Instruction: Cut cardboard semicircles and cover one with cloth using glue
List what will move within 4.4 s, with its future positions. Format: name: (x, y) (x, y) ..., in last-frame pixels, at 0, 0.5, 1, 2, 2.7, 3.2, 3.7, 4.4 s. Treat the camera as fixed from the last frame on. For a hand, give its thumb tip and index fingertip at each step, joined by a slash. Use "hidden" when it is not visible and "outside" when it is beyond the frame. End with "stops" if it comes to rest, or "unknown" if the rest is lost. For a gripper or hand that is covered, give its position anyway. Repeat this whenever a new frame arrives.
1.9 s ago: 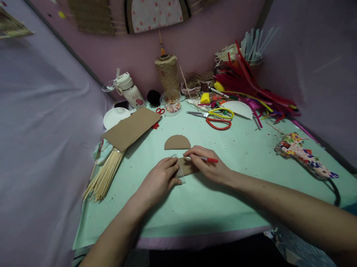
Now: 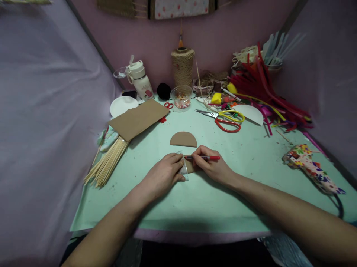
red pen: (202, 157) (204, 165) (206, 176) (218, 160) (223, 148) (218, 150) (213, 169) (213, 169)
clear plastic protractor: (182, 166) (182, 166) (182, 166) (178, 163) (167, 159) (167, 159) (163, 162) hidden
cardboard semicircle: (191, 165) (191, 165) (191, 165) (191, 165) (191, 165) (191, 165) (183, 166) (185, 140)
left hand: (187, 177)/(188, 167) (187, 178)/(186, 167) (188, 178)/(187, 166) (176, 173)/(177, 158) (163, 161)/(157, 158) (175, 173)/(171, 144) (163, 171)/(168, 153) (166, 157)/(163, 138)
right hand: (193, 156)/(195, 161) (194, 163)/(198, 168) (196, 172)/(201, 178) (203, 150)/(199, 149) (220, 137)/(210, 130) (216, 139)/(207, 133) (184, 177)/(181, 160) (185, 150)/(187, 126)

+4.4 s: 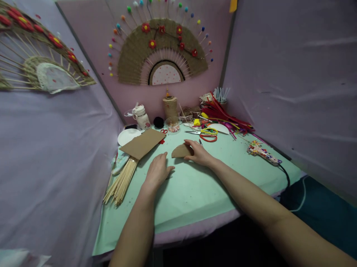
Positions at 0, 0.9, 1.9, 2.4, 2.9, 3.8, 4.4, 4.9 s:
cardboard semicircle: (184, 151) (191, 149) (189, 157) (192, 158) stops
pale blue floral cloth: (120, 162) (120, 162) (120, 162) (120, 162) (120, 162) (120, 162) (119, 160) (96, 140)
white cloth with red dots: (22, 260) (22, 260) (22, 260) (22, 260) hidden outside stops
left hand: (172, 166)/(167, 153) (178, 157)/(174, 142) (177, 152)/(171, 141) (178, 152)/(173, 144) (173, 151)/(171, 147) (152, 152)/(153, 150) (125, 164)/(130, 162) (91, 139)/(76, 122)
right hand: (185, 159)/(183, 141) (192, 153)/(194, 138) (191, 163)/(188, 147) (174, 143)/(170, 137) unknown

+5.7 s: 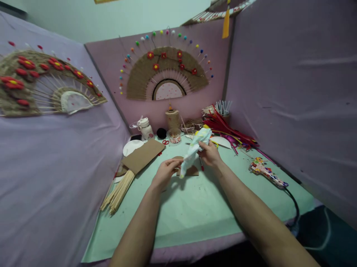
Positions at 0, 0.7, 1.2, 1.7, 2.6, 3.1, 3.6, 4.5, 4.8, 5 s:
clear plastic protractor: (152, 189) (152, 189) (152, 189) (152, 189) (152, 189) (152, 189) (152, 189) (152, 189) (156, 187) (159, 191)
pale blue floral cloth: (194, 151) (187, 166) (181, 169) (168, 172) (196, 155) (186, 175) (175, 163) (187, 163) (197, 158) (202, 156)
left hand: (180, 161)/(183, 160) (176, 158)/(175, 163) (167, 155)/(169, 154) (151, 154)/(164, 151) (162, 155)/(159, 155) (179, 160)/(180, 157) (168, 157)/(164, 151) (163, 160)/(159, 154) (163, 186)/(159, 174) (164, 181)/(158, 173)
right hand: (198, 140)/(200, 137) (194, 145)/(191, 141) (194, 146)/(195, 142) (185, 153)/(171, 166) (207, 140)/(200, 139) (179, 165)/(181, 154) (195, 146)/(198, 142) (194, 148)/(194, 147) unknown

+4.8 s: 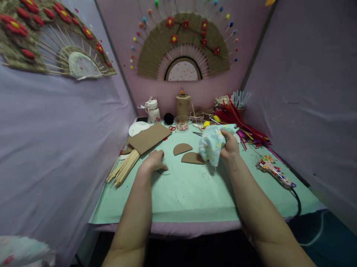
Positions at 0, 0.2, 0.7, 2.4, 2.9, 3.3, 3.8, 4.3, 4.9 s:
clear plastic protractor: (162, 168) (165, 172) (164, 147) (168, 142) stops
cardboard semicircle: (192, 158) (192, 158) (192, 158) hidden (192, 156) (193, 154) (193, 151) stops
cardboard semicircle: (182, 149) (182, 149) (182, 149) hidden (181, 149) (184, 144) (187, 139) stops
pale blue floral cloth: (206, 146) (212, 144) (211, 145) (197, 153) (187, 156) (179, 159) (184, 175) (189, 168) (190, 168)
left hand: (166, 169)/(163, 157) (167, 165)/(162, 156) (165, 147)/(161, 143) (173, 139)/(183, 145) unknown

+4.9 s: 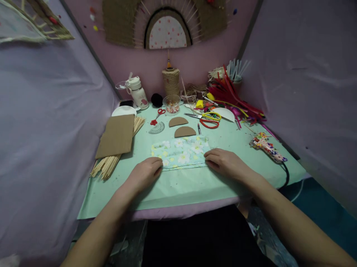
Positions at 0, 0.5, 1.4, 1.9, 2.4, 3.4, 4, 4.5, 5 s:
cardboard semicircle: (185, 132) (185, 132) (185, 132) (185, 132) (185, 132) (185, 132) (185, 132) (184, 131) (180, 159)
pale blue floral cloth: (181, 154) (181, 154) (182, 158) (183, 159) (182, 160) (182, 159) (185, 160) stops
left hand: (162, 168)/(164, 169) (160, 167)/(163, 171) (160, 173)/(161, 176) (158, 147)/(160, 147) (154, 153)/(157, 149) (172, 161)/(164, 147) (179, 157)/(176, 145) (179, 159)/(180, 149) (162, 149)/(167, 144)
right hand: (209, 161)/(204, 164) (208, 160)/(206, 164) (211, 167)/(210, 169) (199, 141)/(197, 139) (205, 144)/(203, 140) (191, 165)/(196, 145) (194, 137)/(193, 130) (183, 139)/(184, 125) (181, 169)/(178, 151)

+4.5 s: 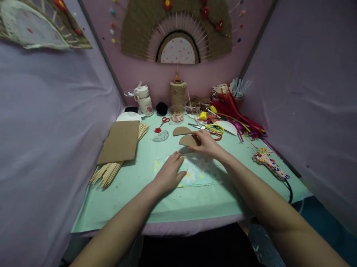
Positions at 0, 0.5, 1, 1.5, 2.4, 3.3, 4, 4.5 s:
cardboard semicircle: (189, 141) (184, 170) (173, 171) (171, 172) stops
left hand: (183, 169)/(184, 159) (167, 158)/(172, 152) (154, 151)/(158, 146) (156, 151)/(159, 148) (159, 152)/(161, 149) (158, 152)/(161, 149) (169, 169)/(168, 152) (169, 169)/(166, 151)
right hand: (188, 149)/(189, 135) (186, 180)/(183, 161) (173, 181)/(173, 163) (170, 183)/(169, 163) (171, 184)/(168, 165) (169, 185)/(167, 165) (184, 162)/(182, 159) (179, 172)/(180, 171)

